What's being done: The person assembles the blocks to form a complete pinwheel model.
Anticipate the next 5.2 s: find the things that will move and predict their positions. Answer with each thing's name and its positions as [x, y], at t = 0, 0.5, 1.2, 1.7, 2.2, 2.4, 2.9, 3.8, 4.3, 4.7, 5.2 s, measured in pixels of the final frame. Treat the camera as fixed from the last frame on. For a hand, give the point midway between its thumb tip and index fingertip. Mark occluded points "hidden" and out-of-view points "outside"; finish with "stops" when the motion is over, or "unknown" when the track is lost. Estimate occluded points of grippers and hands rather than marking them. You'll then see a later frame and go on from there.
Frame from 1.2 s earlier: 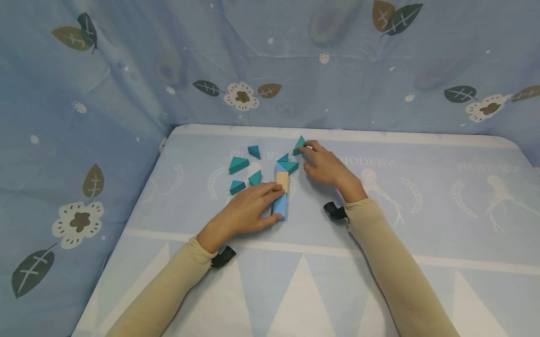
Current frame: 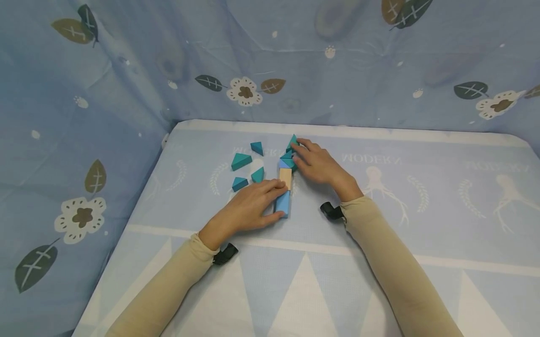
large teal triangular block: [293, 142] [291, 144] hidden hidden [283, 146] stops

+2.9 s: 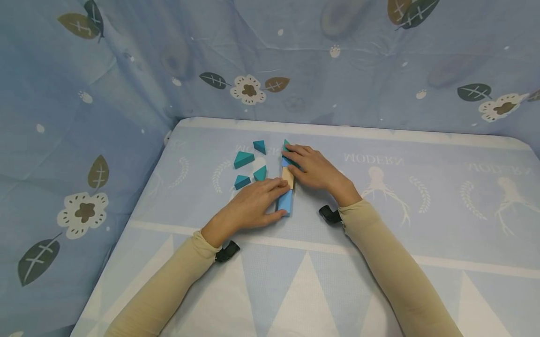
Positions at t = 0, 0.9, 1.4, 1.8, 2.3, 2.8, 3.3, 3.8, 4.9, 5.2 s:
left hand: [286, 200] [286, 200] [286, 200] [286, 200] [286, 200] [287, 198] [271, 178] [254, 150] [259, 149] [260, 150]

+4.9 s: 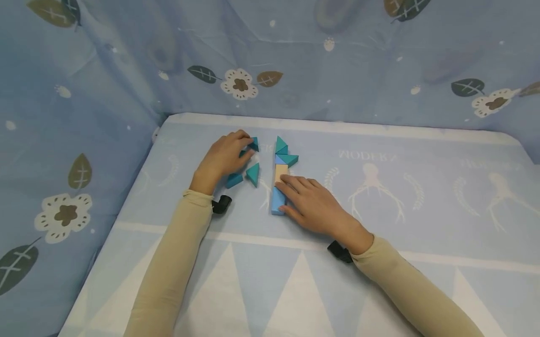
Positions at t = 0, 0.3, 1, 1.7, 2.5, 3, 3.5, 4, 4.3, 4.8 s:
small teal triangular block: [255, 143] [257, 143] [258, 143] [264, 146] [268, 148] [270, 148] stops
left hand: [251, 147] [252, 147] [254, 147] [258, 149] [262, 150] [264, 151] unknown

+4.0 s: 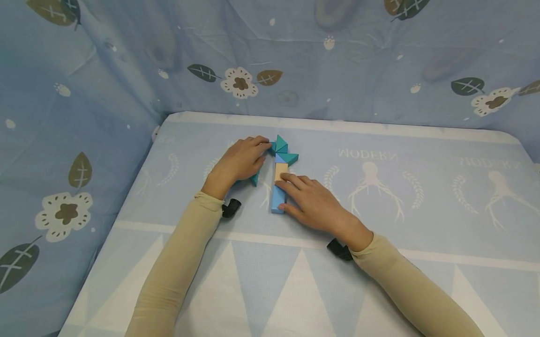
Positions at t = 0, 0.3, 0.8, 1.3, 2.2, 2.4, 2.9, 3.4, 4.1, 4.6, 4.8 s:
large teal triangular block: hidden hidden hidden hidden [236, 155] [237, 155] [239, 153] [240, 153] [253, 154] [256, 153] [258, 153]
left hand: [266, 151] [267, 152] [270, 154] [271, 155] [228, 149] [228, 152] [231, 153] [231, 154] [245, 151] [248, 151] [250, 152]

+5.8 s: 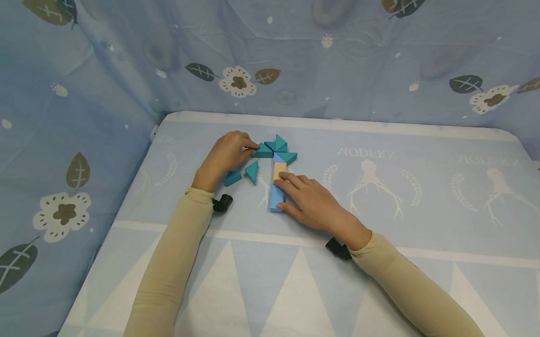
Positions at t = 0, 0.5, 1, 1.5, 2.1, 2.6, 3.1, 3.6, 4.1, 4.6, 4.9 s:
large teal triangular block: [252, 171] [252, 171] [252, 171] [252, 171] [252, 171] [252, 171] [252, 171] [252, 172] [249, 179] [246, 189] [245, 193]
left hand: [255, 150] [256, 151] [256, 150] [257, 151] [254, 147] [254, 150] [249, 170] [251, 175] [247, 182] [241, 192] [238, 191]

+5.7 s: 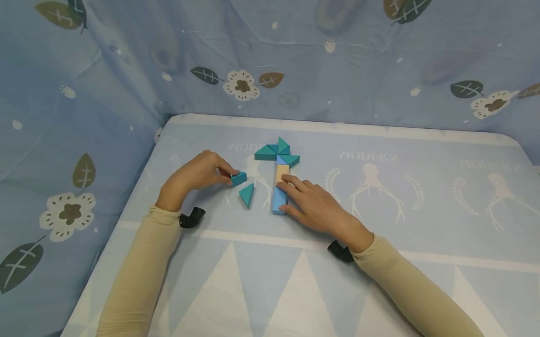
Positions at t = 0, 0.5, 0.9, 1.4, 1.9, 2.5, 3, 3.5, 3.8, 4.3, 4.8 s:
small teal triangular block: [239, 178] [250, 173] [253, 171] [254, 170] [257, 170] [256, 169] [260, 168] [265, 164] [265, 165] [267, 164] [269, 162]
left hand: [231, 180] [244, 175] [247, 173] [247, 173] [250, 173] [245, 171] [251, 177] [256, 173] [254, 171] [258, 174] [262, 174]

